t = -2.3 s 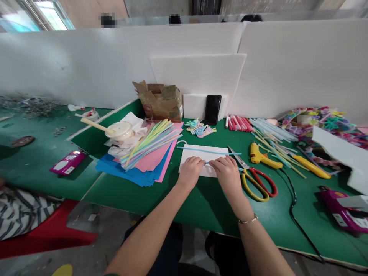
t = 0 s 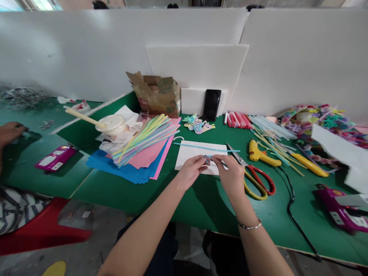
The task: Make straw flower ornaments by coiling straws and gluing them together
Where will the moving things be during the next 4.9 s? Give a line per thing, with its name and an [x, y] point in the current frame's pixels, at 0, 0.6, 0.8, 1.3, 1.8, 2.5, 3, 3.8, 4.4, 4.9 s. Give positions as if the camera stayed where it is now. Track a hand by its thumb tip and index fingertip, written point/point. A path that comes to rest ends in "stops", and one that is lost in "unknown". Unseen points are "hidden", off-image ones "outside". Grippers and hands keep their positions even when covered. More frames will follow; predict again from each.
left hand: [208, 156]/[208, 162] [210, 161]/[212, 156] [208, 161]/[211, 156] [210, 163]/[213, 159] [210, 163]/[213, 161] [210, 163]/[213, 161] [210, 162]/[212, 159] [203, 159]/[204, 161] stops

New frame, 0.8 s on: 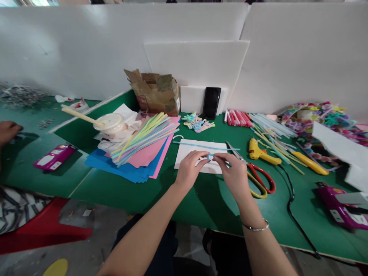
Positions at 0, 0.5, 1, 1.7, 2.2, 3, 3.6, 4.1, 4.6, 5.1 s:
left hand: [208, 160]/[211, 155] [209, 162]/[213, 158] [210, 162]/[213, 159] [210, 162]/[212, 159] [209, 161]/[212, 157] [203, 158]/[203, 159] [202, 157]/[202, 162] [203, 159]/[204, 160] [203, 160]/[202, 166] [203, 161]/[202, 168]

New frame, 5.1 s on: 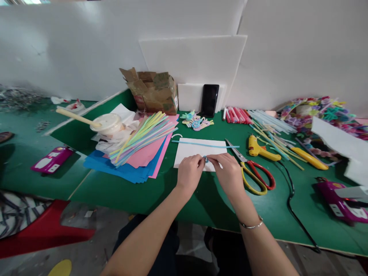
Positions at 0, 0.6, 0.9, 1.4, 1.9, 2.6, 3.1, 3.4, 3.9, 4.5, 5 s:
left hand: [202, 159]/[202, 167] [202, 159]/[201, 167] [202, 159]/[202, 168] [205, 161]/[206, 162] [204, 159]/[207, 160] [203, 161]/[208, 156] [203, 159]/[207, 154] [199, 157]/[201, 155] [193, 159]/[196, 160] [192, 150]/[196, 145] [193, 154]/[194, 154]
right hand: [210, 158]/[206, 159] [213, 157]/[210, 156] [213, 157]/[211, 158] [216, 156]/[213, 159] [213, 157]/[209, 160] [213, 157]/[210, 160] [212, 157]/[209, 158] [216, 156]/[212, 157] [223, 160]/[221, 163] [218, 163]/[218, 163] [214, 161]/[213, 162]

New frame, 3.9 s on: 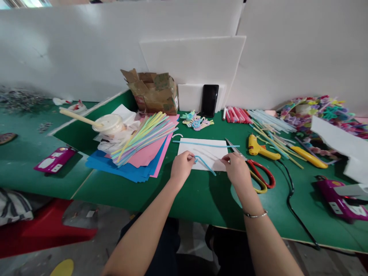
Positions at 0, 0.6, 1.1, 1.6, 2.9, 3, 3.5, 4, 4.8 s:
left hand: [193, 159]/[196, 159] [193, 149]/[197, 145] [194, 153]/[195, 154] [194, 158]/[195, 152] [197, 161]/[201, 158] stops
right hand: [223, 159]/[221, 162] [218, 162]/[219, 162] [214, 160]/[213, 161] [213, 159]/[212, 160] [214, 154]/[209, 156] [214, 154]/[209, 156] [214, 153]/[209, 156] [214, 154]/[208, 156] [217, 153]/[210, 154]

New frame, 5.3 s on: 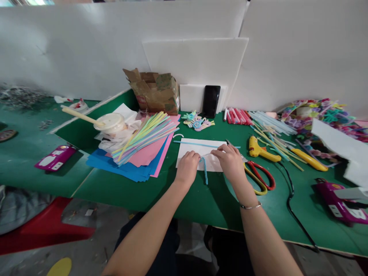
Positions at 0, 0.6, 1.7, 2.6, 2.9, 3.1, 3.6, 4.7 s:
translucent white straw: [208, 156] [207, 156] [206, 158] [204, 163] [202, 166] [197, 181] [194, 181] [193, 175]
left hand: [199, 158]/[200, 160] [197, 158]/[199, 162] [200, 160]/[201, 162] [198, 160]/[200, 165] [198, 160]/[200, 165] [198, 160]/[200, 165] [199, 164]/[203, 162] [201, 157]/[204, 153]
right hand: [216, 153]/[211, 154] [215, 154]/[210, 156] [214, 157]/[209, 159] [210, 168]/[206, 172] [208, 172]/[202, 175] [207, 171]/[201, 174] [204, 167]/[203, 163] [204, 157]/[206, 157]

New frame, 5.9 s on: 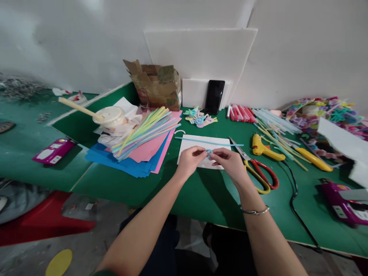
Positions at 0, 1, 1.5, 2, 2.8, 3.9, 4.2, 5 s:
light blue straw: [209, 154] [207, 162] [208, 160] [211, 157] [207, 151] [211, 150] [206, 150] [206, 164]
translucent white straw: [208, 156] [203, 162] [197, 171] [203, 171] [208, 153] [217, 159] [239, 146] [214, 158]
left hand: [207, 153]/[207, 152] [208, 155]/[210, 154] [205, 151]/[206, 150] [205, 151]/[205, 150] [208, 152]/[205, 152] [204, 148]/[203, 149] [197, 148]/[197, 150] [202, 157]/[206, 154]
right hand: [209, 154]/[210, 154] [210, 156]/[211, 156] [208, 156]/[209, 156] [208, 155]/[209, 155] [215, 152]/[208, 152] [209, 153]/[213, 158] [236, 145]/[238, 150] [215, 158]/[214, 162]

